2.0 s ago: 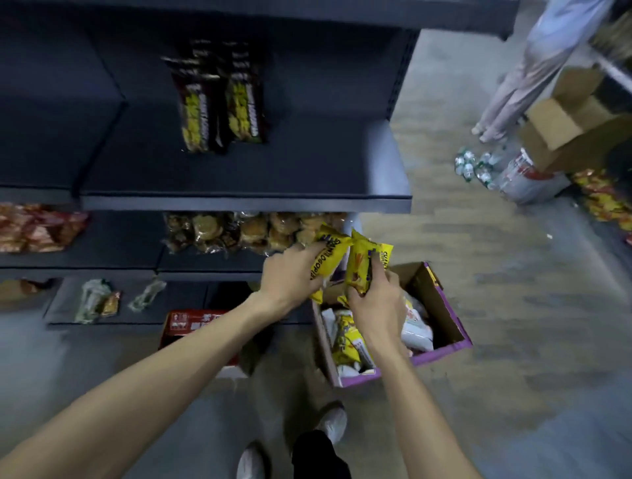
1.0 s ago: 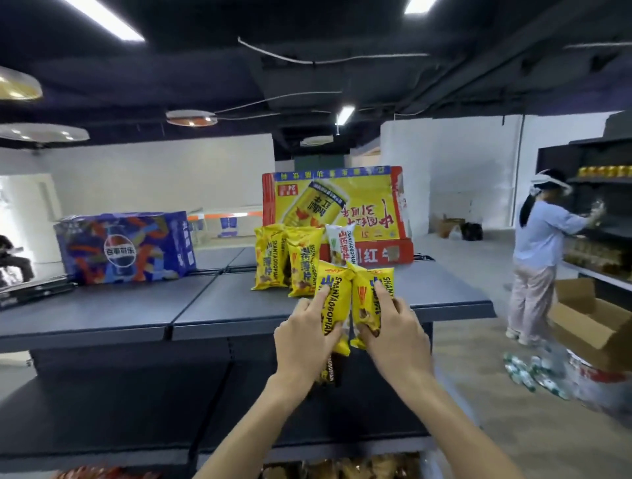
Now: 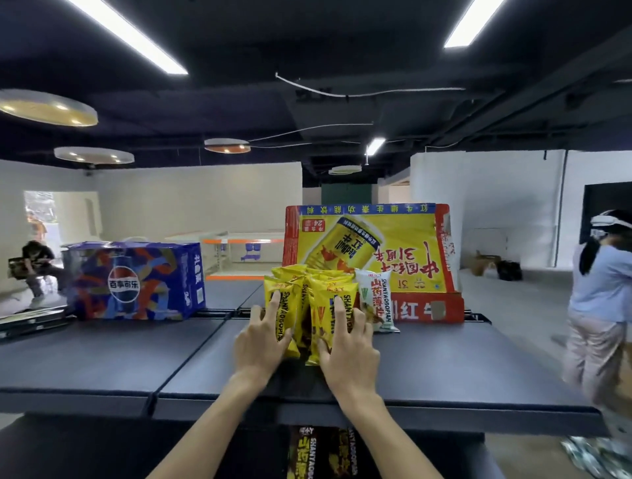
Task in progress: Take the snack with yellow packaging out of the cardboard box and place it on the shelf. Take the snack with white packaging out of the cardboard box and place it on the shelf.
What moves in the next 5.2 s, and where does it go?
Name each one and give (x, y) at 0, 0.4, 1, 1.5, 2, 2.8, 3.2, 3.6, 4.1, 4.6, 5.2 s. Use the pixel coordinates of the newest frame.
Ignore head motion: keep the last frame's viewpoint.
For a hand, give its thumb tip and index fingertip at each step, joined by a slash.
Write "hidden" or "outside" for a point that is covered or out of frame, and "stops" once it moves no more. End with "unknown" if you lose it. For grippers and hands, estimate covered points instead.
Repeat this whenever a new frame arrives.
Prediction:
yellow snack bag: (283, 314) (293, 322) (293, 322) (295, 318) (288, 320) (274, 318) stops
yellow snack bag: (332, 316) (335, 326) (333, 328) (337, 323) (328, 325) (321, 325) stops
left hand: (292, 329)/(274, 292) (302, 340)/(278, 295) (295, 350)/(275, 302) (294, 350)/(273, 302) (285, 355)/(275, 313) (592, 465)/(578, 445) outside outside outside outside outside
right hand: (313, 348)/(336, 304) (306, 353)/(330, 307) (301, 361)/(329, 307) (305, 360)/(328, 326) (303, 361)/(331, 329) outside outside outside outside outside outside

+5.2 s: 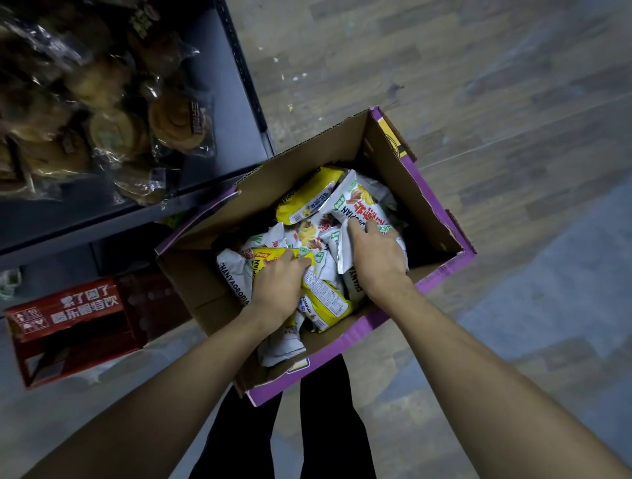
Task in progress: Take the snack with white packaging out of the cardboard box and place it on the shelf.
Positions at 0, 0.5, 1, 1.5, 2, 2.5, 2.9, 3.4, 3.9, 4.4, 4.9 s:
yellow snack bag: (318, 294) (288, 282) (298, 263) (297, 266) (288, 267) (300, 261) (297, 261) (234, 289) hidden hidden hidden
white snack bag: (363, 247) (342, 209) (349, 240) (354, 234) (357, 235) (356, 234) (357, 235) (324, 244) hidden hidden hidden
left hand: (294, 282)/(306, 262) (272, 274)/(282, 252) (316, 263)/(291, 234) (304, 257)/(297, 229) (298, 283)/(283, 231) (300, 274)/(289, 224) (302, 277)/(289, 226) (244, 316)/(213, 243) unknown
right hand: (368, 259)/(357, 219) (332, 226)/(344, 166) (327, 298)/(376, 240) (336, 269)/(341, 222) (351, 259)/(370, 215) (371, 266)/(366, 212) (351, 253)/(366, 210) (301, 267)/(321, 214) unknown

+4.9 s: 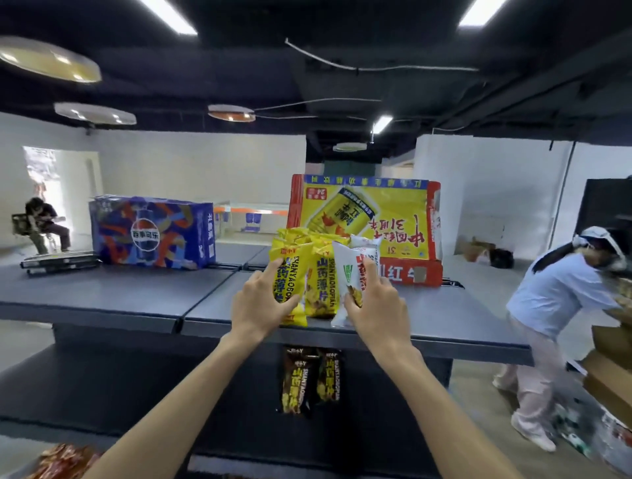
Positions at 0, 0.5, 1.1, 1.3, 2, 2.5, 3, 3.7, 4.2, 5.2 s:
white snack bag: (355, 279) (372, 268) (368, 262) (369, 260) (371, 263) (365, 267) (365, 267) (365, 267) (365, 267) hidden
left hand: (300, 292)/(280, 257) (289, 292)/(276, 256) (294, 294)/(277, 259) (297, 299)/(275, 271) (287, 304)/(275, 289) (325, 313)/(321, 296) (440, 369)/(432, 348) (513, 466)/(509, 450) outside outside
right hand: (346, 289)/(368, 255) (367, 270)/(386, 245) (351, 270)/(370, 245) (351, 271)/(371, 245) (350, 292)/(367, 267) (366, 308)/(373, 300) (476, 366)/(478, 363) (572, 460)/(574, 461) outside outside

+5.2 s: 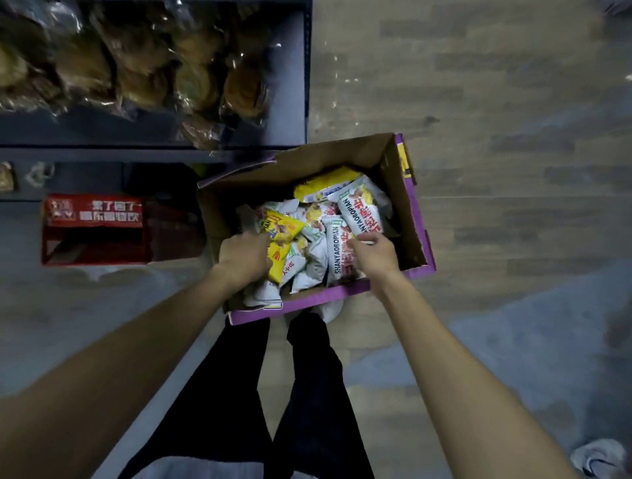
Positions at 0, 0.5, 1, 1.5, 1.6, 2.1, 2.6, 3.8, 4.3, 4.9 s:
yellow snack bag: (279, 243) (278, 242) (277, 234) (295, 232) (291, 235) (281, 212) (281, 211) (144, 218) hidden hidden
white snack bag: (361, 209) (356, 206) (356, 201) (345, 214) (341, 214) (348, 214) (346, 217) (311, 194) hidden hidden
left hand: (267, 259)/(264, 246) (283, 249)/(253, 222) (281, 249)/(256, 221) (273, 232)/(284, 217) (273, 238)/(287, 228) (286, 231)/(279, 225) (281, 235)/(281, 194) (200, 231)/(187, 141) unknown
right hand: (344, 240)/(352, 241) (355, 215)/(351, 222) (348, 205)/(362, 204) (353, 229)/(361, 205) (357, 227)/(359, 202) (343, 222)/(363, 198) (336, 232)/(356, 207) (277, 240)/(324, 198) unknown

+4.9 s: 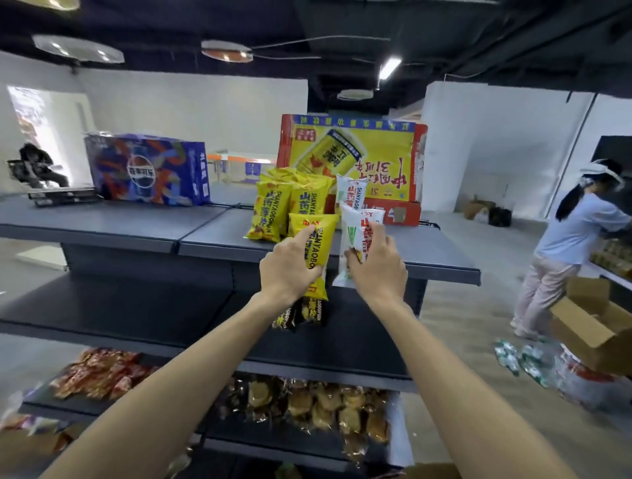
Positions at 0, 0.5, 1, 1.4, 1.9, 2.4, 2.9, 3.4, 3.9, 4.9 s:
yellow snack bag: (312, 252) (259, 205) (262, 209) (261, 209) (260, 212) (258, 214) (258, 214) (258, 214) hidden hidden
white snack bag: (358, 242) (356, 209) (351, 192) (350, 202) (349, 202) (347, 205) (347, 205) (347, 205) (347, 205) hidden
left hand: (322, 261)/(311, 219) (268, 215)/(255, 182) (274, 227)/(257, 188) (276, 225)/(249, 189) (274, 242)/(249, 207) (268, 260)/(254, 229) (339, 289)/(337, 271) (416, 319)/(415, 302) (463, 401)/(458, 390) outside
right hand: (351, 248)/(371, 225) (345, 212)/(363, 192) (341, 195)/(357, 181) (331, 212)/(358, 190) (337, 219)/(360, 198) (343, 234)/(359, 216) (395, 271)/(407, 258) (467, 305)/(476, 296) (514, 389)/(521, 382) outside

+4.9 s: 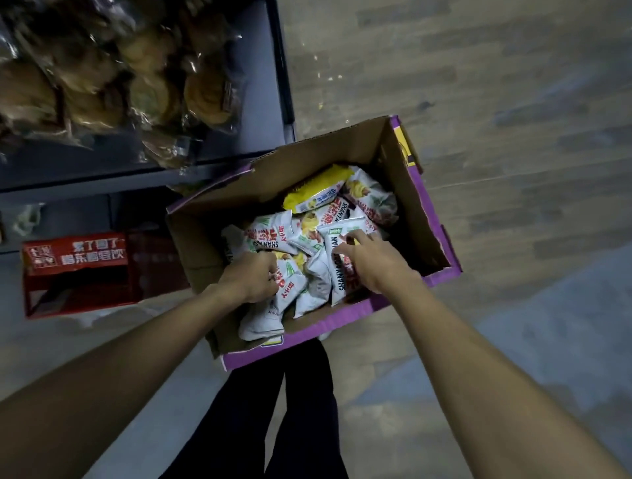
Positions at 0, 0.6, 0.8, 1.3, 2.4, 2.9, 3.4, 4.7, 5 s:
white snack bag: (272, 235) (278, 233) (278, 232) (290, 230) (298, 237) (246, 228) (55, 272) hidden hidden
white snack bag: (345, 259) (343, 256) (342, 246) (345, 230) (339, 236) (308, 209) hidden hidden hidden
left hand: (275, 282)/(272, 273) (262, 234)/(273, 221) (262, 232)/(273, 223) (294, 223)/(279, 213) (298, 260)/(296, 216) (267, 249)/(240, 188) (127, 281)/(73, 195) unknown
right hand: (366, 260)/(336, 244) (355, 250)/(333, 239) (365, 246)/(346, 228) (342, 223)/(365, 227) (336, 253)/(345, 229) (307, 231)/(333, 187) (168, 272)/(212, 160) unknown

